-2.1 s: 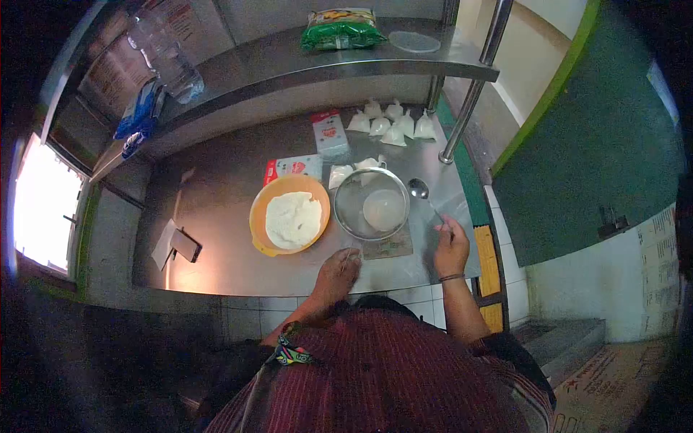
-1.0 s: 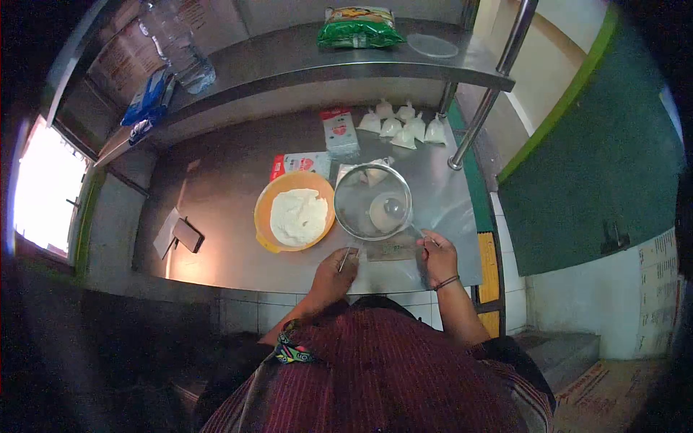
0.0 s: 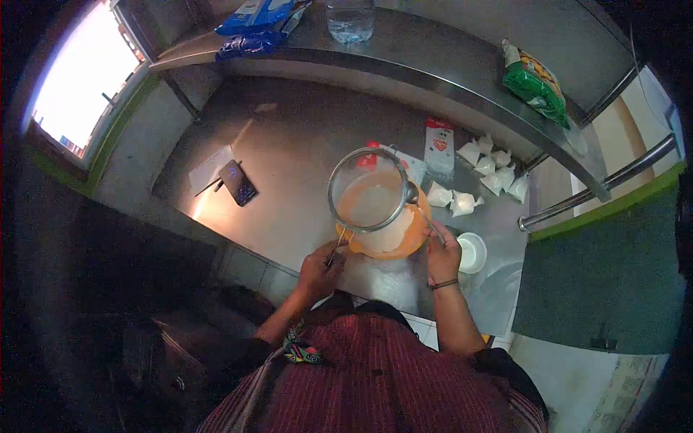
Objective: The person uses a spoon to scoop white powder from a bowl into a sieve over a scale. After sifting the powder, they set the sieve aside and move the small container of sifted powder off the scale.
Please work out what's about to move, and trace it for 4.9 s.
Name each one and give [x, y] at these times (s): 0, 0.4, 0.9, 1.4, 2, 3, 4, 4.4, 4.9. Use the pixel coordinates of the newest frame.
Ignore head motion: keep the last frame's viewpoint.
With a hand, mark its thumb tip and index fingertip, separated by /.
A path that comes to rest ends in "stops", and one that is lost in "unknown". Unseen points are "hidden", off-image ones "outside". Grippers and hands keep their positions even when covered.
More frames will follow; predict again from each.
metal mesh sieve: [367, 193] [381, 175] [392, 163] [391, 158] [389, 159] [384, 187] [384, 189] [381, 189] [375, 183]
metal spoon: [420, 210] [417, 211] [418, 219] [414, 215] [412, 212] [412, 205] [405, 203] stops
left hand: [344, 251]/[344, 242] [337, 244]/[342, 230] [323, 238]/[329, 224] [321, 225]/[331, 210] [317, 221]/[327, 206] [343, 234]/[348, 224] [342, 233]/[346, 225] [340, 234]/[346, 224] [330, 222]/[338, 210]
right hand: [431, 229]/[432, 218] [434, 233]/[431, 223] [432, 236]/[429, 230] [430, 230]/[424, 230] [429, 229]/[421, 227] [422, 229]/[424, 220] [417, 224]/[417, 218] [412, 224]/[414, 216] [411, 222]/[413, 214]

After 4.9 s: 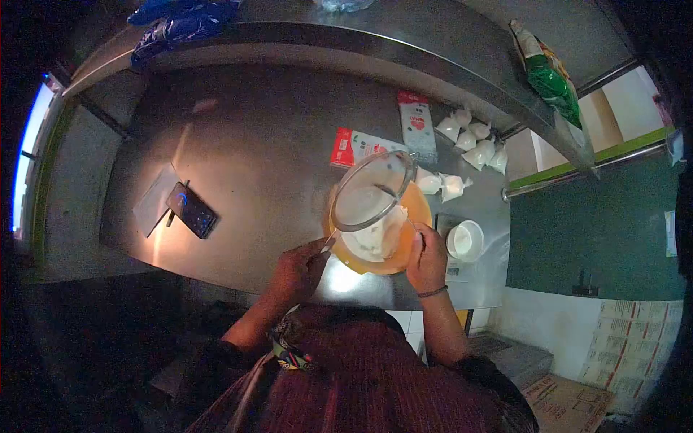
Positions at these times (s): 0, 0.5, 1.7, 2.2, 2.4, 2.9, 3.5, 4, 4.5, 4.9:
metal mesh sieve: [371, 194] [363, 196] [377, 222] [386, 222] [378, 207] [352, 215] [348, 219] [347, 225] stops
metal spoon: [402, 208] [419, 216] [399, 217] [429, 237] [456, 243] [430, 243] [418, 238] [403, 249] [412, 246] [420, 246]
left hand: [326, 252]/[331, 235] [315, 245]/[318, 227] [321, 255]/[329, 233] [335, 265]/[337, 245] [340, 268]/[342, 252] [351, 285]/[348, 271] [353, 287]/[351, 276] [354, 291]/[350, 279] stops
right hand: [420, 234]/[419, 222] [431, 239]/[429, 230] [424, 247]/[420, 234] [446, 267]/[440, 254] [469, 275]/[462, 259] [445, 259]/[437, 247] [429, 236]/[431, 236] [413, 245]/[415, 249] [436, 242]/[428, 249] [444, 245]/[434, 247]

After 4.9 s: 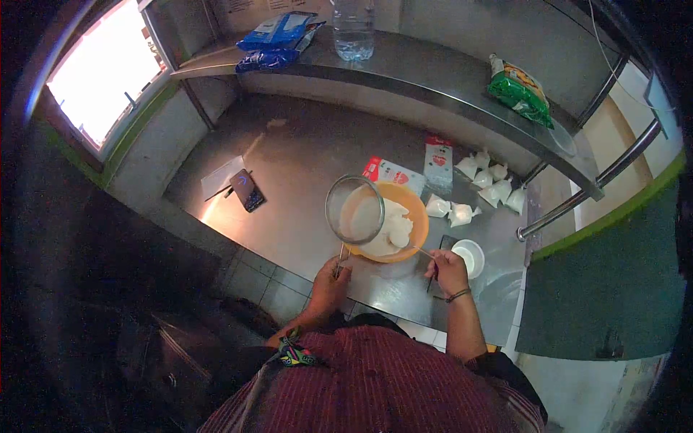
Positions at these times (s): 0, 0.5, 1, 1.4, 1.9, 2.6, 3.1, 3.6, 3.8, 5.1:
metal mesh sieve: [354, 212] [358, 216] [378, 216] [423, 223] [475, 246] [471, 252] stops
metal spoon: [415, 247] [406, 230] [399, 230] [440, 242] [488, 270] [481, 273] [489, 273] [479, 276] [478, 277] [488, 273]
left hand: [349, 264]/[348, 255] [351, 264]/[354, 258] [363, 266]/[366, 261] [397, 269]/[399, 267] [442, 283]/[442, 279] [438, 285]/[437, 283] [438, 284]/[437, 281] [438, 284]/[434, 288] [438, 285]/[435, 286] [438, 293]/[433, 290]
right hand: [436, 249]/[428, 252] [429, 237]/[421, 238] [424, 236]/[414, 237] [461, 257]/[453, 252] [500, 288]/[493, 284] [489, 291]/[489, 281] [500, 294]/[501, 283] [485, 298]/[485, 288] [484, 299]/[485, 290] [496, 296]/[497, 285]

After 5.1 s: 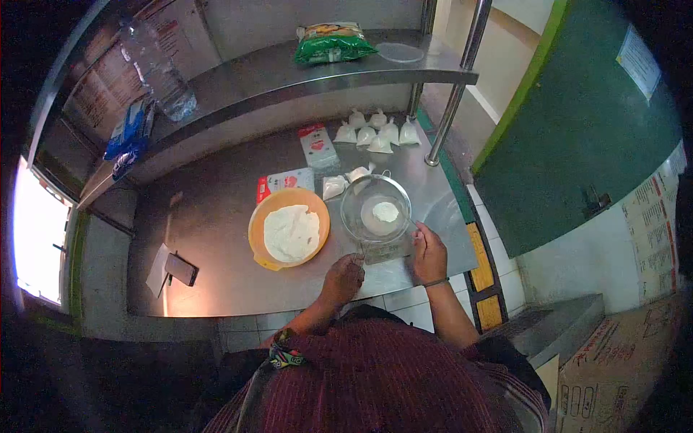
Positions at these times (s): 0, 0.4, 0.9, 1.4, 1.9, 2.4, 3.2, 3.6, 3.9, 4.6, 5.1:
metal spoon: [402, 215] [392, 222] [394, 221] [390, 223] [390, 220] [395, 218] [390, 216] [388, 219] [390, 220] [389, 215] [392, 214]
left hand: [363, 262]/[361, 261] [360, 263]/[360, 256] [355, 261]/[359, 260] [358, 267]/[358, 258] [356, 259]/[359, 257] [362, 256]/[364, 257] [352, 255]/[356, 252] [347, 254]/[353, 254] stops
right hand: [422, 231]/[418, 221] [410, 241]/[408, 230] [412, 238]/[408, 229] [407, 244]/[404, 234] [412, 232]/[409, 227] [414, 234]/[411, 227] [407, 234]/[405, 225] [401, 238]/[401, 229] [406, 238]/[408, 226] stops

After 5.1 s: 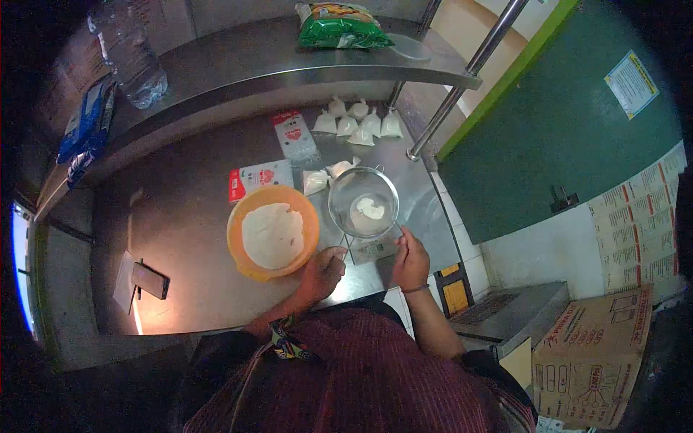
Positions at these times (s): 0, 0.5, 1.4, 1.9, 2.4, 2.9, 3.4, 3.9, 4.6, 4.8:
metal spoon: [389, 216] [387, 222] [383, 231] [384, 226] [385, 220] [384, 223] [390, 222] [383, 226] [383, 224] [388, 221]
right hand: [403, 239]/[403, 226] [399, 247]/[400, 233] [400, 253]/[398, 243] [401, 250]/[398, 239] [401, 241]/[399, 229] [400, 247]/[397, 235] [409, 237]/[406, 226] [400, 250]/[396, 239] [401, 245]/[399, 234] [406, 243]/[403, 232]

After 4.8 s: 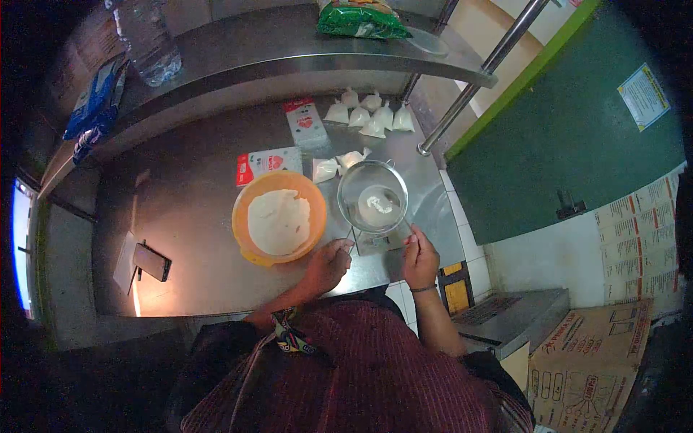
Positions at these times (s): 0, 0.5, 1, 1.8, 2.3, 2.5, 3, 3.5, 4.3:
right hand: [414, 236]/[411, 226] [418, 229]/[411, 223] [417, 226]/[410, 222] [418, 224]/[412, 222] [416, 223]/[409, 220] [418, 219]/[411, 218] [418, 223]/[418, 214] [402, 235]/[403, 223] [415, 226]/[413, 225]

